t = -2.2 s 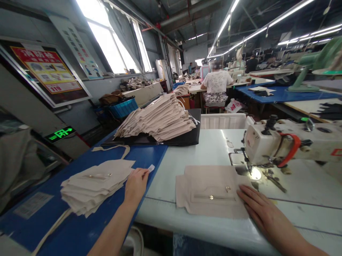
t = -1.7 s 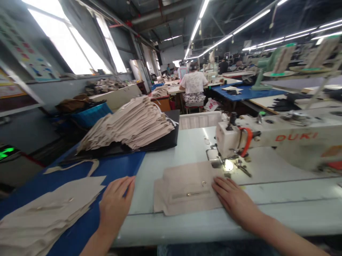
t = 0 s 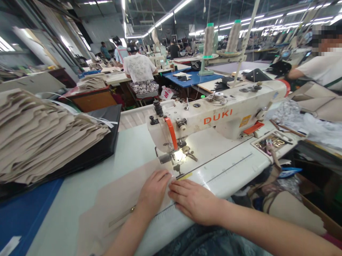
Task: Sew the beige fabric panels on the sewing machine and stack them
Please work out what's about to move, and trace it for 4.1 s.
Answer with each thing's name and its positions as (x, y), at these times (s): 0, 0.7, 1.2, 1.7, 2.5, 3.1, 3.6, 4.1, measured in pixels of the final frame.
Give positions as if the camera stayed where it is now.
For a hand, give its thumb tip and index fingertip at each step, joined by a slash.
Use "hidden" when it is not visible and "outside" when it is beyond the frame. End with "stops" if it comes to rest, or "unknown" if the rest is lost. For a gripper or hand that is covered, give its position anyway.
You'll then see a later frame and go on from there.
beige zippered fabric panel: (127, 205) (127, 203) (127, 204) (128, 204) (133, 189) (135, 185) (135, 185) (135, 178)
small white label: (171, 179) (171, 179) (171, 179) (149, 181) (151, 170) (152, 167) (153, 166) (152, 163)
left hand: (164, 179)/(173, 177) (164, 179)/(172, 176) (164, 179)/(172, 176) (167, 183)/(172, 176) (170, 171)/(173, 164) (172, 168)/(174, 161) (171, 168)/(175, 161) (170, 162)/(173, 158)
right hand: (174, 208)/(167, 196) (174, 208)/(168, 196) (175, 208)/(167, 196) (176, 181)/(175, 178) (177, 167)/(176, 167) stops

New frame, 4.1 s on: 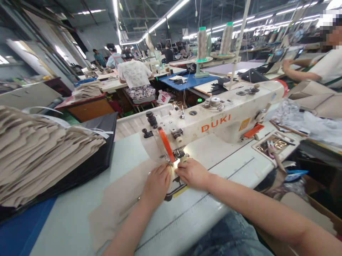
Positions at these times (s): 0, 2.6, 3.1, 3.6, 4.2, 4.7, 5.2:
beige zippered fabric panel: hidden hidden hidden hidden outside (111, 249) (127, 229)
left hand: (169, 171)/(172, 167) outside unknown

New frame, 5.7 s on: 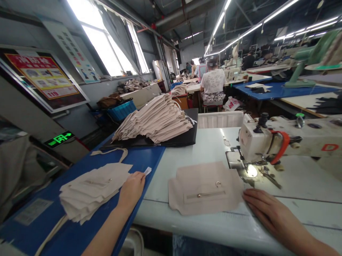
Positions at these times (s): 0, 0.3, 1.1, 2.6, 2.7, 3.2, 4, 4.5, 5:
beige zippered fabric panel: (206, 188) (206, 188) (204, 183) (199, 183) (199, 183) (199, 183) (198, 182) (201, 177) (203, 174)
small white label: (147, 171) (147, 172) (197, 173) (238, 176) (239, 176) (239, 178) (217, 174) (220, 169) (223, 167)
left hand: (144, 176)/(146, 178) (141, 176)/(144, 177) (193, 178)/(195, 177) (234, 179)/(239, 180) (234, 178)/(239, 180) (234, 179)/(239, 180) (235, 187)/(239, 180) (239, 180)/(242, 173) (242, 179)/(245, 173)
right hand: (251, 208)/(242, 199) (252, 207)/(242, 199) (244, 207)/(234, 196) (245, 212)/(237, 195) (245, 212)/(236, 195) (246, 212)/(237, 196) (243, 185)/(240, 183) (247, 177)/(246, 177) (249, 175)/(248, 176)

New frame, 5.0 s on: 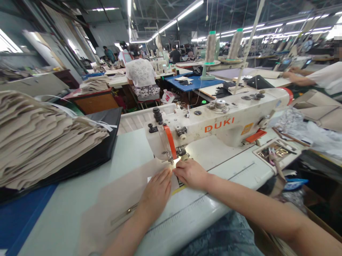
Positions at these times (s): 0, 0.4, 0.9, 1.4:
beige zippered fabric panel: (127, 201) (128, 195) (129, 194) (129, 190)
small white label: (150, 179) (150, 175) (151, 174) (150, 171)
left hand: (169, 182)/(173, 172) (170, 178)/(174, 169) (169, 177)/(174, 170) (169, 175)/(173, 167)

